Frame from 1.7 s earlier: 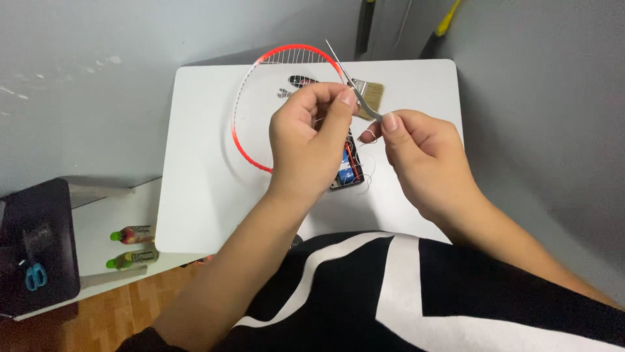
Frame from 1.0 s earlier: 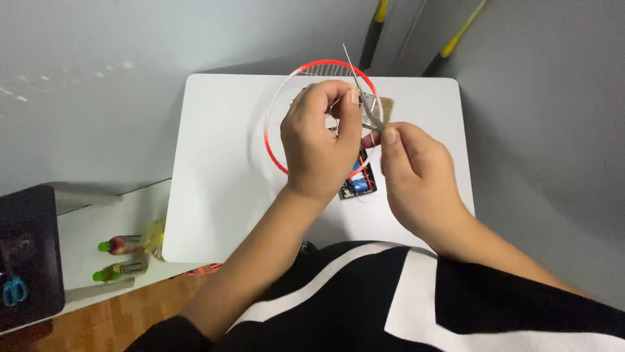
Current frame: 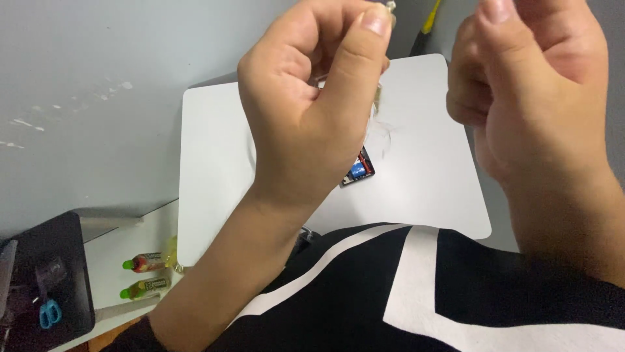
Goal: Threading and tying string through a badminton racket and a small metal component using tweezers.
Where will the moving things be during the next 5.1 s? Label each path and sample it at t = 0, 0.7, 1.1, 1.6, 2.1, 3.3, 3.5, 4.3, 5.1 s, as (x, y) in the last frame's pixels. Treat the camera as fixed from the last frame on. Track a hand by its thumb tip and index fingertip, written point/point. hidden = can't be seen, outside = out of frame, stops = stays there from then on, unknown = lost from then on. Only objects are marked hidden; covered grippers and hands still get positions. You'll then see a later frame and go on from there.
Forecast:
metal tweezers: (439, 36) (469, 13) (461, 16) (461, 16) (455, 32) (453, 43) (450, 41) (442, 67) (424, 82)
white racket string: (379, 68) (424, 73) (418, 61) (427, 53) (411, 46) (397, 98) (398, 99) (355, 86) (364, 56)
left hand: (375, 20)/(381, 51) (405, 39)/(414, 65) (398, 63)/(398, 79) (406, 69)/(398, 87) (409, 68)/(400, 74) (385, 70)/(398, 83) (385, 70)/(400, 77) (350, 48)/(351, 75) (367, 68)/(360, 80)
right hand: (496, 9)/(468, 11) (441, 21)/(437, 30) (440, 28)/(433, 42) (444, 26)/(432, 44) (431, 33)/(423, 45) (422, 54)/(417, 65) (428, 49)/(418, 64) (456, 85)/(454, 63) (441, 95)/(441, 84)

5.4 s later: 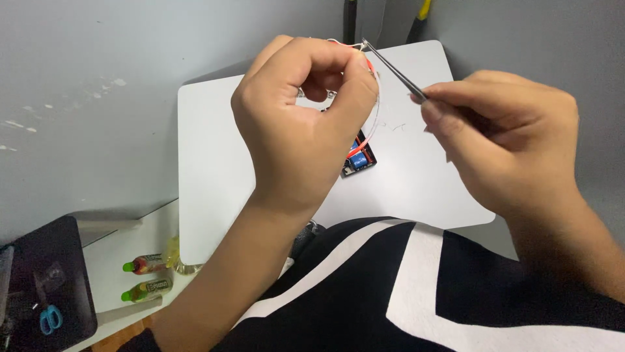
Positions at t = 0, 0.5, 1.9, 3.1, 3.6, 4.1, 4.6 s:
metal tweezers: (410, 86) (403, 106) (405, 127) (405, 127) (408, 126) (400, 117) (461, 81)
white racket string: (355, 46) (358, 45) (367, 44) (370, 43) (372, 40) (365, 38) (274, 54)
left hand: (363, 61)/(356, 77) (366, 60)/(364, 66) (359, 59)/(371, 69) (365, 62)/(372, 70) (372, 63)/(379, 69) (360, 60)/(369, 53) (203, 4)/(225, 8)
right hand: (428, 110)/(425, 95) (418, 122)/(401, 124) (423, 131)/(404, 144) (423, 132)/(405, 143) (425, 129)/(407, 143) (418, 123)/(391, 131) (452, 88)/(446, 86)

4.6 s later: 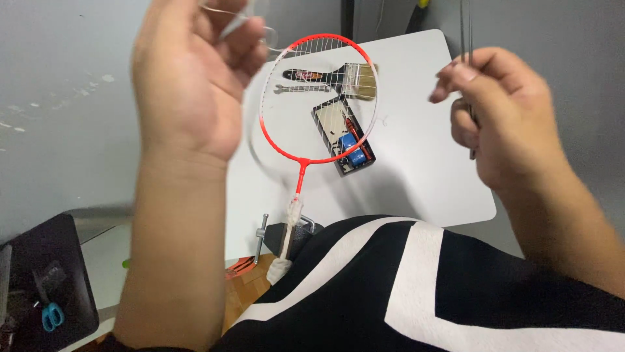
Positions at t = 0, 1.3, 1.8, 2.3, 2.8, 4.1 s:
metal tweezers: (468, 68) hidden (448, 100) (482, 78) (500, 70) (539, 61)
white racket string: (269, 41) (199, 53) (262, 76) (277, 67) (285, 73) (422, 59)
left hand: outside (93, 16)/outside (132, 48)/(134, 49) (38, 47)/(41, 56) (18, 68)/(21, 68) (190, 89)/(184, 72)
right hand: (458, 75)/(452, 73) (364, 121)/(362, 130) (444, 93)/(445, 121) (482, 65)/(472, 85) (503, 56)/(494, 77) (558, 16)/(540, 47)

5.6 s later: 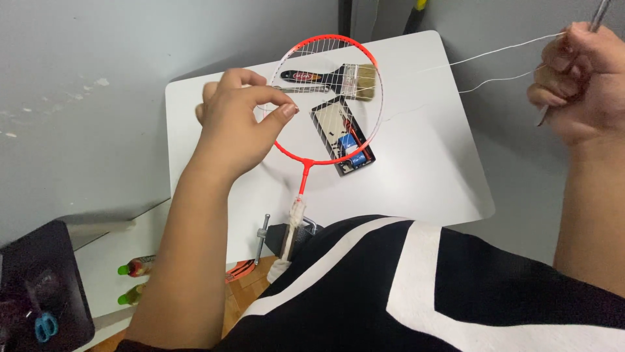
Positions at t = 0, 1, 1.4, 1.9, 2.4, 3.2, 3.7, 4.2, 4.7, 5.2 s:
metal tweezers: (576, 54) (396, 115) (426, 82) (408, 86) (443, 79) (450, 75) (442, 58) (433, 85) (427, 97) (420, 99)
white racket string: (449, 66) (362, 124) (388, 107) (386, 141) (404, 122) (414, 113) (380, 84) (388, 78) stops
left hand: (294, 115)/(291, 112) (349, 125)/(349, 123) (272, 86)/(271, 83) (368, 105)/(380, 60) (372, 88)/(370, 95) (400, 96)/(399, 90) (371, 66)/(379, 70) (372, 66)/(373, 71) stops
right hand: (578, 31)/(569, 52) (373, 125)/(373, 131) (402, 91)/(394, 104) (375, 107)/(373, 109) (412, 92)/(399, 75) (418, 78)/(414, 80) (445, 70)/(441, 38) (444, 93)/(429, 77) (438, 105)/(422, 89) (430, 103)/(410, 94)

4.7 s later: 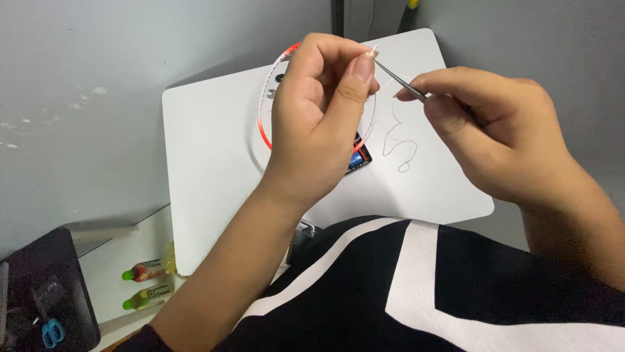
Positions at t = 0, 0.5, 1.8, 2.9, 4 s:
metal tweezers: (422, 97) (416, 99) (416, 88) (426, 85) (422, 80)
white racket string: (383, 80) (382, 80) (399, 91) (404, 73) (391, 80)
left hand: (366, 65)/(368, 71) (363, 68)/(367, 70) (388, 88)/(390, 93) (391, 89)/(394, 91) (378, 86)/(390, 72)
right hand: (434, 104)/(417, 89) (425, 103)/(405, 94) (419, 91)/(416, 89) (424, 81)/(442, 87) (420, 82)/(437, 85)

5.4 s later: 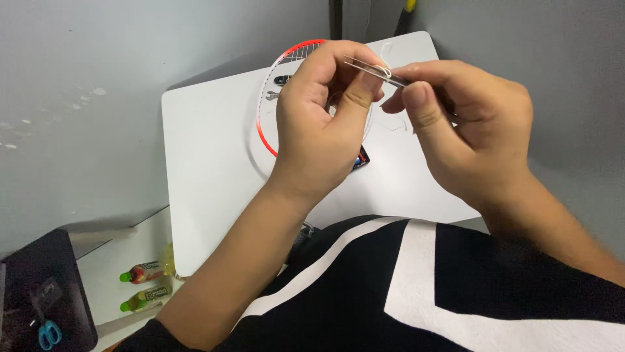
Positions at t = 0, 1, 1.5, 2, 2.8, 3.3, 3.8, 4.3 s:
metal tweezers: (402, 83) (394, 87) (392, 90) (377, 89) (382, 86) (384, 82) (395, 76) (389, 90)
white racket string: (387, 68) (384, 80) (386, 83) (368, 74) (338, 51) (347, 56) (367, 66) (378, 83)
left hand: (377, 71)/(376, 78) (375, 81)/(373, 87) (378, 84)/(377, 89) (359, 75)/(358, 76) (325, 59)/(328, 64) (335, 65)/(336, 76) (359, 78)/(358, 89) (375, 92)/(373, 98)
right hand: (404, 90)/(397, 79) (394, 87)/(404, 88) (396, 91)/(401, 90) (380, 92)/(383, 90) (386, 88)/(388, 91) (383, 84)/(385, 92) (395, 84)/(402, 84) (380, 90)/(395, 91)

